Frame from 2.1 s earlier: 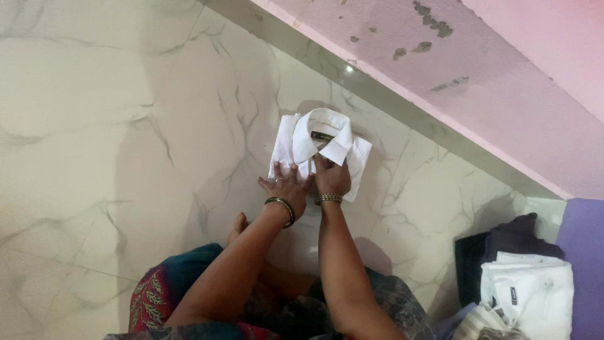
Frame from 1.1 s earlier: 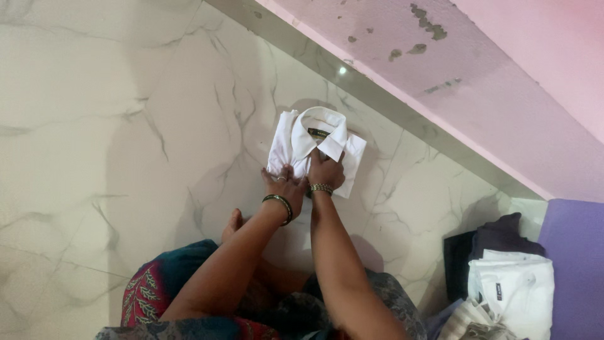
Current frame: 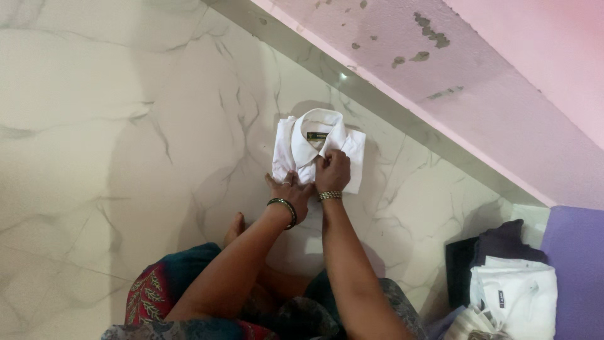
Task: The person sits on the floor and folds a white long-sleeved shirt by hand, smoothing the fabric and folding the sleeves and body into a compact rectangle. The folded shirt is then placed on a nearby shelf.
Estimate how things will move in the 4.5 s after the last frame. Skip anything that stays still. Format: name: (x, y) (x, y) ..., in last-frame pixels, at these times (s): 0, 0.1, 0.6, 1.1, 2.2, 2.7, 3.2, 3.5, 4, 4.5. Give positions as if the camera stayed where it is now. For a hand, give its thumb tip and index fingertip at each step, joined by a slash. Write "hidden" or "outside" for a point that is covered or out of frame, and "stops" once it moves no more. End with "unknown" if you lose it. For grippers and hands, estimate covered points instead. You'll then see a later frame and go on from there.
white collared shirt: (318, 153) (319, 154) (318, 153) (321, 154) (319, 151) (319, 150) (318, 154) (336, 151) (344, 157) (346, 158)
left hand: (301, 203)/(311, 184) (302, 204)/(311, 184) (303, 208)/(311, 187) (305, 210)/(306, 191) (291, 152)/(273, 139) (290, 161)/(270, 150) (291, 146)/(284, 150) (297, 140)/(298, 131) (296, 139)/(299, 124) (292, 143)/(294, 126)
right hand: (322, 157)/(328, 155) (321, 156)/(327, 154) (314, 161)/(322, 146) (318, 152)/(328, 153) (333, 184)/(350, 182) (331, 177)/(326, 175) (325, 181)/(334, 166) (334, 188)/(335, 175) (341, 191)/(339, 176) (339, 191)/(339, 172)

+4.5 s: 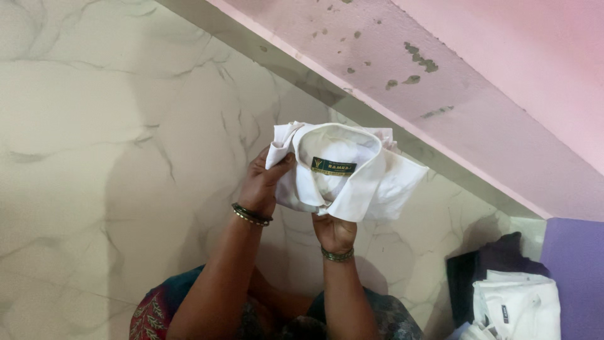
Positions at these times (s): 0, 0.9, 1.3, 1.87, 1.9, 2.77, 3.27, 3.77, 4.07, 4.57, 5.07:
white collared shirt: (343, 174) (326, 129) (353, 110) (479, 27) (491, 20) (466, 13) outside outside (476, 19) stops
left hand: (290, 161)/(292, 146) (267, 145)/(262, 126) (296, 160)/(294, 134) (306, 166)/(311, 138) (306, 166)/(311, 139) (306, 166)/(312, 145) (307, 166)/(313, 146) (307, 165)/(313, 147) (306, 167)/(313, 148) (300, 168)/(304, 150) (289, 187)/(290, 169)
right hand: (338, 206)/(337, 187) (349, 167)/(371, 135) (393, 136)/(410, 95) (555, 14)/outside (562, 2)/outside (496, 37)/(515, 19) outside/(469, 3) outside outside (359, 153)/(366, 132) outside

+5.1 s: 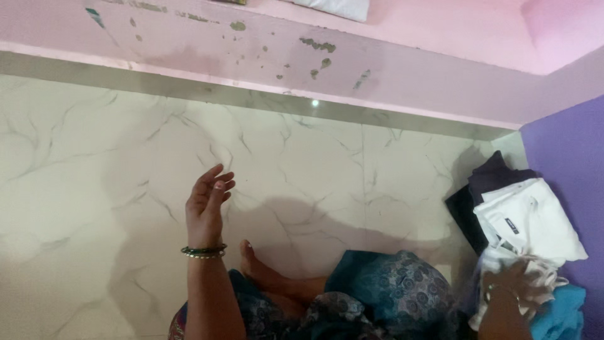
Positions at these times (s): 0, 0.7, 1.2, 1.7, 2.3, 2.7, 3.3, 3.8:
cream striped long-sleeved shirt: hidden (554, 299) (564, 299) (414, 219) (299, 219) (329, 233) (338, 235) (333, 296)
left hand: (219, 181)/(219, 168) (258, 210)/(261, 198) (260, 214)/(263, 203) (285, 208)/(298, 201) (312, 224)/(318, 205) (319, 233)/(317, 206) (338, 232)/(333, 201) (305, 221)/(285, 180)
right hand: (484, 261)/(520, 257) (543, 301)/(542, 305) (583, 306)/(584, 309) (400, 299)/(397, 283) (349, 299)/(348, 264) (391, 243)/(381, 224) (341, 283)/(344, 270) outside

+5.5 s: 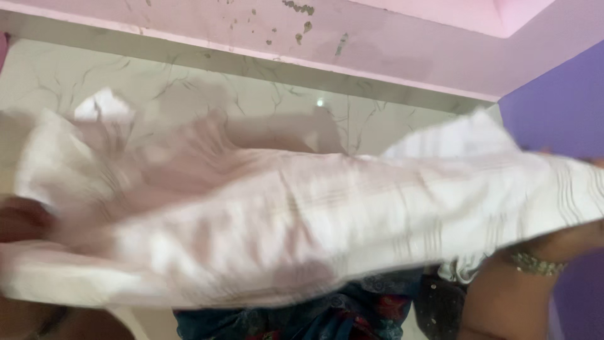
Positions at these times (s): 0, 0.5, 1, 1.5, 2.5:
cream striped long-sleeved shirt: (293, 217) (314, 238) (286, 201) (282, 149) (288, 144)
left hand: (77, 276)/(56, 261) (185, 289)/(182, 265) (164, 162)/(164, 161) (207, 102)/(182, 76) (224, 159)/(224, 157)
right hand: outside/(603, 161) (597, 219)/(573, 213) (410, 145)/(412, 147) (369, 115)/(388, 90) (365, 146)/(358, 147)

